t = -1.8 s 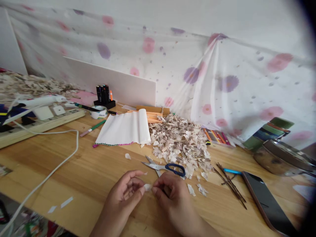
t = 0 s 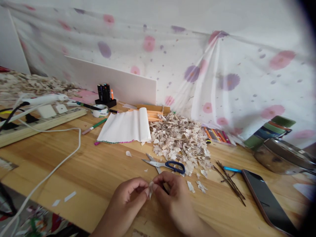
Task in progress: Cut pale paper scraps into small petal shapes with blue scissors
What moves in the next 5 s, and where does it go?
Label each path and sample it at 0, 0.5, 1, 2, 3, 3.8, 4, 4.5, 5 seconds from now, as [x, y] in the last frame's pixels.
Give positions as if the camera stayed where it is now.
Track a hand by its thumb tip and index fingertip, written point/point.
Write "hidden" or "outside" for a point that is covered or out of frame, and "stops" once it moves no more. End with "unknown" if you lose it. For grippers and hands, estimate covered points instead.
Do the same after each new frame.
pale rounded paper petal: [151, 188] [152, 185] [151, 187] [154, 182] [113, 158] [113, 157] [114, 156] [116, 157] [115, 159]
pale pointed paper scrap: [128, 153] [128, 153] [128, 153] [128, 153] [127, 153] [125, 154] [119, 160] [116, 158] [113, 158]
left hand: [149, 188]/[151, 196] [150, 187]/[153, 191] [149, 188]/[152, 194] [147, 187]/[150, 189] [109, 161]/[110, 160] [108, 160]/[110, 159] [111, 159]/[111, 158] [115, 160]/[115, 159] [114, 161]/[114, 159]
right hand: [154, 186]/[152, 188] [156, 184]/[153, 188] [156, 186]/[151, 193] [158, 177]/[157, 182] [126, 150]/[128, 148] [127, 152]/[128, 154] [126, 156]/[122, 156] [124, 157]/[118, 158] [123, 159]/[116, 158]

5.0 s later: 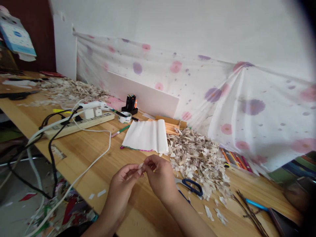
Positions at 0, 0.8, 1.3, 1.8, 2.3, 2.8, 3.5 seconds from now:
pale pointed paper scrap: [143, 166] [144, 165] [144, 167] [148, 162] [166, 171] stops
left hand: [143, 168]/[141, 167] [144, 170]/[142, 168] [143, 168]/[139, 167] [140, 164]/[140, 166] [144, 161]/[148, 159] [163, 174]/[161, 177] [161, 180]/[161, 182]
right hand: [147, 168]/[143, 166] [146, 166]/[142, 168] [147, 164]/[148, 172] [153, 161]/[152, 168] [167, 171]/[163, 176] [164, 179]/[157, 185] [167, 182]/[165, 189]

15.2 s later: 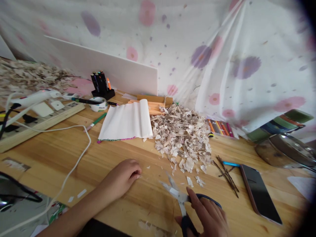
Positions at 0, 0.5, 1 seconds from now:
blue-handled scissors: [184, 199] [175, 199] [171, 197]
left hand: [138, 173]/[140, 178] [137, 170]/[144, 168] [139, 174]/[140, 176]
right hand: [183, 210]/[188, 189] [171, 212]/[178, 189] [166, 212]/[173, 186]

